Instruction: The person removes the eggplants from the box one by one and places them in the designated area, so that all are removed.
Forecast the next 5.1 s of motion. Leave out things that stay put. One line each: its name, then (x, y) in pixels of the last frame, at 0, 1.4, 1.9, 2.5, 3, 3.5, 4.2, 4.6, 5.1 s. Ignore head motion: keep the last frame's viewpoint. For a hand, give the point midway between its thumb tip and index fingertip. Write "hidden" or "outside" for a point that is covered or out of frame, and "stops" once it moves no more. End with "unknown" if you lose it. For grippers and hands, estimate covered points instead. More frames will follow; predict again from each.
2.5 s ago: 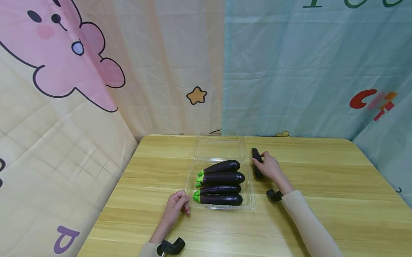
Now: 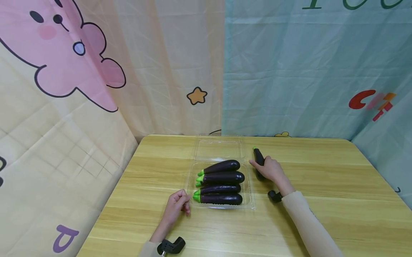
right hand: (258, 162) (255, 152) (245, 151) (227, 164) (224, 175) (223, 180) stops

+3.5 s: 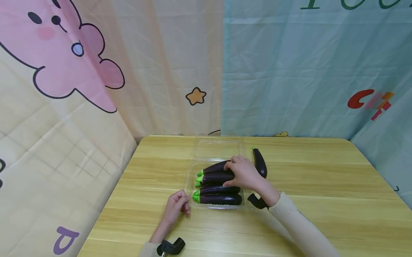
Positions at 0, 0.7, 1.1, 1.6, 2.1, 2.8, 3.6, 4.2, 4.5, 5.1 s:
purple eggplant with green stem: (220, 178) (220, 178) (220, 178) (220, 178) (220, 176) (217, 170) (221, 157) (229, 152) (235, 150) (249, 146)
right hand: (223, 180) (224, 181) (224, 180) (224, 180) (223, 178) (222, 174) (224, 164) (231, 158) (237, 155) (249, 152)

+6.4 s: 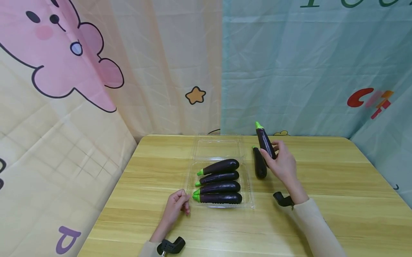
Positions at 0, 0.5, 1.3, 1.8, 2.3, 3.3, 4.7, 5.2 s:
purple eggplant with green stem: (266, 143) (271, 146) (271, 152) (271, 155) (269, 157) stops
right hand: (267, 147) (271, 149) (273, 154) (272, 156) stops

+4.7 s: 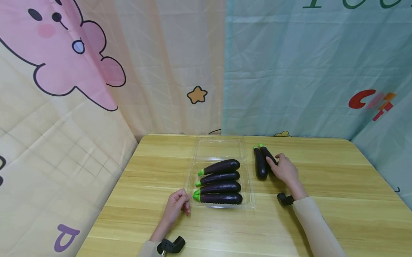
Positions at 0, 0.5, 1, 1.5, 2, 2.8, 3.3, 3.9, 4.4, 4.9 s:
right hand: (272, 158) (271, 157) (260, 153) (239, 150) (221, 163) (218, 171) stops

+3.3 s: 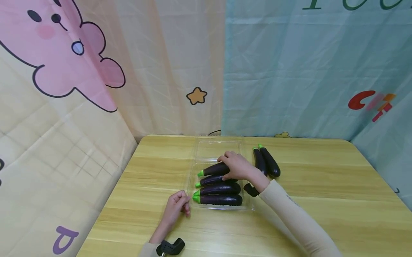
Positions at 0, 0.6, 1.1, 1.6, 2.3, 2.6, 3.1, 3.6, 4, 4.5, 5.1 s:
purple eggplant with green stem: (219, 169) (218, 168) (219, 169) (219, 167) (217, 161) (217, 159) (223, 154) (230, 149) (238, 146) (248, 144) (263, 141)
right hand: (219, 172) (219, 170) (219, 170) (219, 169) (220, 164) (221, 163) (224, 158) (230, 153) (238, 150) (247, 147) (262, 144)

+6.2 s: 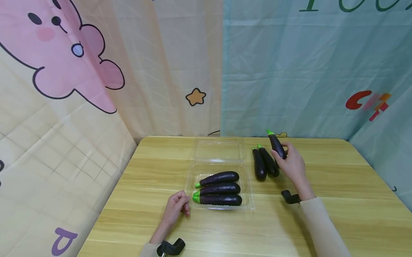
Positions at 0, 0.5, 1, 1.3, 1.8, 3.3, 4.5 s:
purple eggplant with green stem: (278, 147) (281, 153) (280, 158) (280, 158) (279, 159) stops
right hand: (277, 148) (281, 152) (280, 156) (280, 157) (280, 158) (281, 154) (235, 161)

